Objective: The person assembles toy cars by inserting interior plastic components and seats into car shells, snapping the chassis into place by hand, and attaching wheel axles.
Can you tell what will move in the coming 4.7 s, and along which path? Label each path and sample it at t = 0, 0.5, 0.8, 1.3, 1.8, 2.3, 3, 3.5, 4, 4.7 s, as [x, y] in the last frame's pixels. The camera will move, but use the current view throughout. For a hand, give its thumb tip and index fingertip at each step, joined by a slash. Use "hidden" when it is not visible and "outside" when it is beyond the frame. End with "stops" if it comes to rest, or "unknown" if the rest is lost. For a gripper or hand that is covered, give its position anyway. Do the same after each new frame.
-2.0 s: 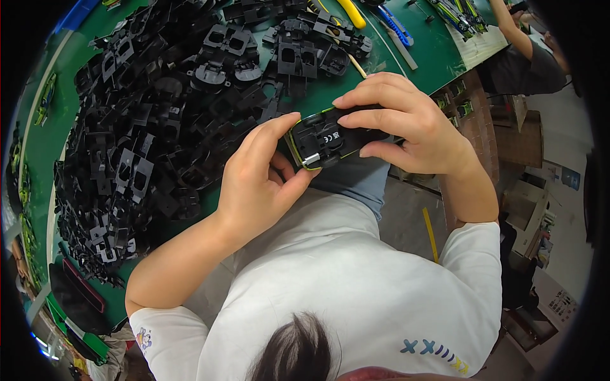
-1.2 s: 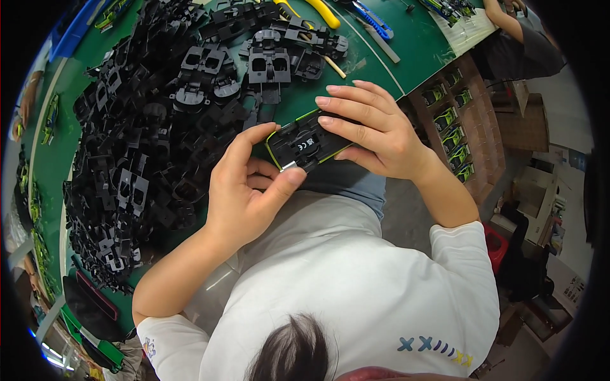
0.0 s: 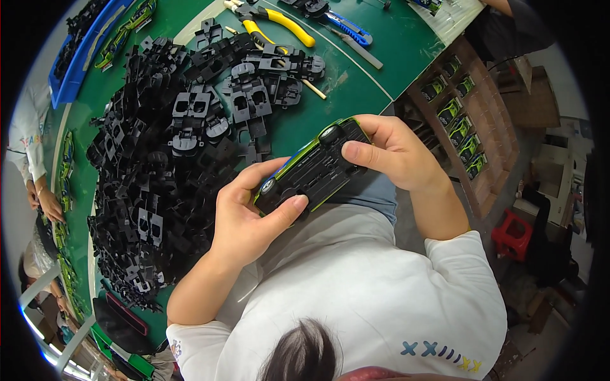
green toy car: [313, 170] [316, 185] [315, 186] [325, 211] [323, 212] [324, 211] [314, 209] [308, 184] [305, 181] [300, 176]
left hand: [302, 200]/[285, 158] [315, 206]/[301, 175] [314, 209]/[301, 179] [330, 229]/[323, 203] [329, 223]/[322, 203] [330, 220]/[322, 203] [318, 210]/[319, 197] [306, 181]/[316, 168] [304, 183]/[309, 166] [298, 175]/[302, 158]
right hand: [341, 147]/[326, 147] [341, 173]/[327, 159] [339, 175]/[327, 162] [339, 196]/[325, 182] [335, 191]/[324, 182] [334, 184]/[322, 178] [326, 173]/[317, 168] [316, 188]/[317, 139] [391, 216]/[347, 126] [419, 266]/[349, 173]

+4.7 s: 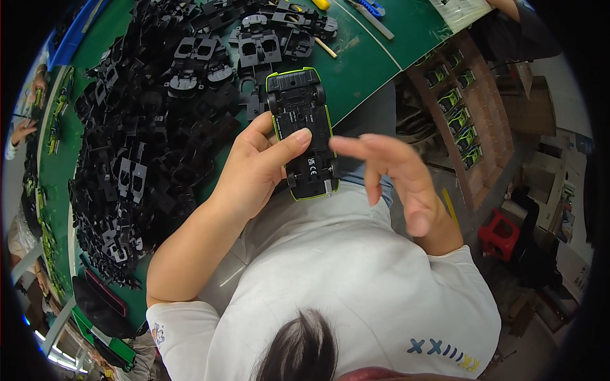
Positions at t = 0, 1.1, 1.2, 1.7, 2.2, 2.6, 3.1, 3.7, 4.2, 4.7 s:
green toy car: [302, 134] [252, 108] [251, 110] hidden hidden hidden hidden hidden hidden hidden
green toy car shell: hidden outside outside outside outside outside outside outside [382, 141] [342, 110]
black car chassis plate: hidden hidden hidden hidden hidden hidden hidden hidden [393, 124] [357, 81]
left hand: [302, 131]/[305, 117] [260, 107]/[257, 92] [261, 105]/[253, 89] [324, 161]/[313, 161] [306, 177]/[300, 171] [307, 187]/[301, 172] [298, 165]/[290, 163] [298, 154]/[292, 155] [328, 118]/[334, 97] [351, 96]/[354, 89]
right hand: [436, 230]/[357, 132] [276, 152]/[283, 105] [276, 151]/[286, 104] outside unknown

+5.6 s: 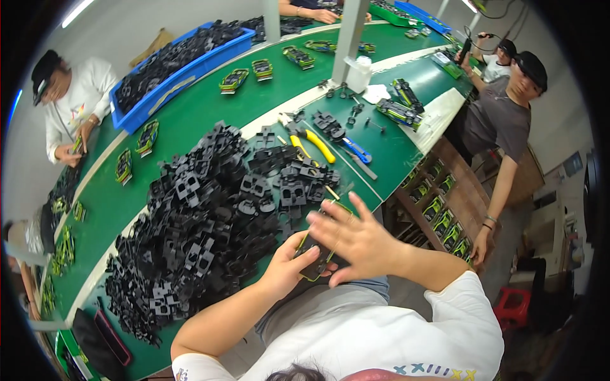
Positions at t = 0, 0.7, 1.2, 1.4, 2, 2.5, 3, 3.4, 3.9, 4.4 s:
green toy car shell: [322, 243] [344, 219] [340, 199] [345, 195] [342, 212] [316, 242] [317, 235] [317, 235] [311, 240] [323, 252]
black car chassis plate: [319, 250] hidden hidden hidden hidden hidden [318, 230] [318, 235] [311, 240] [324, 254]
axle with two black wheels: hidden hidden hidden hidden hidden hidden hidden [323, 213] [312, 220] [331, 235]
left hand: [316, 247]/[320, 231] [345, 216]/[340, 204] [345, 207]/[337, 193] [347, 208]/[337, 192] [348, 215]/[338, 200] [318, 245]/[315, 230] [313, 243]/[310, 229] [316, 244]/[314, 227] [319, 253]/[313, 230] [324, 269]/[326, 242]
right hand: [330, 277]/[317, 218] [345, 249]/[331, 190] [334, 247]/[311, 189] [336, 239]/[317, 182] [344, 261]/[322, 198] [325, 284]/[310, 220] [322, 280]/[308, 216] [341, 255]/[333, 198] [332, 266]/[321, 215] [341, 248]/[333, 216]

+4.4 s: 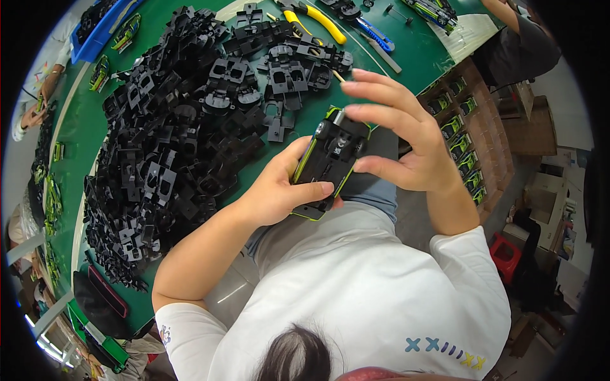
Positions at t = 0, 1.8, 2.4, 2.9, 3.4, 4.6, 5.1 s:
green toy car shell: [330, 164] [309, 151] [308, 150] [314, 152] [318, 157] [328, 133] [328, 132]
black car chassis plate: [330, 165] [309, 152] [309, 151] [314, 154] [319, 159] [334, 127] [334, 125]
axle with two black wheels: [341, 139] [308, 119] [306, 116] [314, 123] [321, 141] [350, 119] [351, 117]
axle with two black wheels: hidden [310, 187] [308, 185] [313, 189] [311, 198] [299, 149] [298, 149]
left hand: [330, 187]/[333, 149] [310, 157]/[323, 136] [303, 149]/[320, 131] [308, 157]/[325, 135] [310, 176]/[328, 134] [301, 166]/[289, 113] [306, 167]/[288, 110]
right hand: [356, 160]/[349, 112] [409, 210]/[356, 140] [388, 241]/[344, 187] [367, 216]/[355, 200] [354, 209]/[350, 194] [370, 135]/[364, 71] [365, 137]/[374, 88]

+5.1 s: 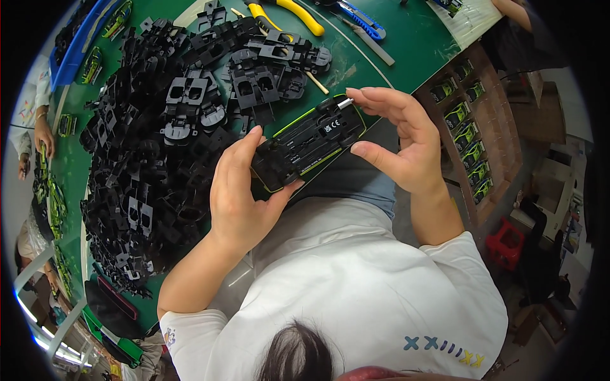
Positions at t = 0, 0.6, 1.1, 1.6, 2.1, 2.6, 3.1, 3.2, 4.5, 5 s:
black car chassis plate: [309, 143] [306, 145] [314, 142] [407, 20] stops
axle with two black wheels: [335, 124] [335, 124] [335, 124] [334, 124] [336, 125] [337, 128] [420, 91] [418, 97] hidden hidden
axle with two black wheels: [275, 165] hidden hidden [278, 161] [276, 164] [275, 165] [275, 165] [275, 165] [356, 34] [342, 36]
left hand: [288, 180]/[258, 126] [289, 177]/[255, 127] [291, 178]/[237, 122] [290, 176]/[237, 119] [288, 179]/[238, 124] [288, 181]/[236, 123] [290, 182]/[239, 122] [292, 181]/[242, 122] [281, 176]/[258, 141] [278, 174]/[253, 136]
right hand: [349, 150]/[360, 91] [355, 106]/[368, 76] [365, 88]/[374, 66] [443, 26]/[447, 27] [390, 102]/[405, 52] [346, 160]/[320, 77] [420, 94]/[394, 69] [402, 104]/[389, 76] [348, 39]/[344, 19] [346, 41]/[343, 24]

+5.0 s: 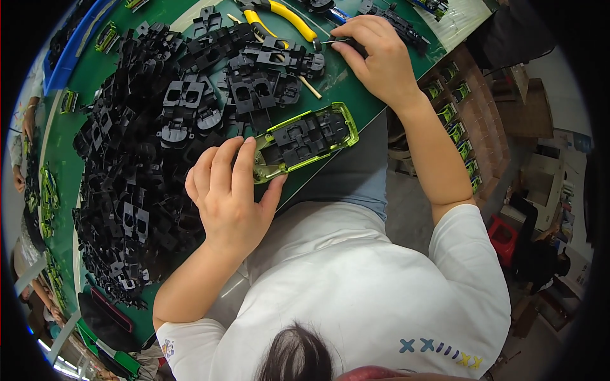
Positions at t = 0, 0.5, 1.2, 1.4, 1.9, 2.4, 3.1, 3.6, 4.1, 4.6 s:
left hand: [273, 178]/[249, 140] [273, 176]/[244, 134] [279, 177]/[265, 149] [275, 179]/[264, 152] [268, 171]/[262, 149] [271, 169]/[266, 147] [265, 193]/[245, 156] [271, 170]/[266, 152] [268, 170]/[267, 150] [261, 172]/[261, 145]
right hand: [337, 46]/[334, 30] [341, 146]/[332, 115] [350, 148]/[336, 95] [344, 145]/[324, 93] [340, 161]/[318, 106] [339, 155]/[320, 102] stops

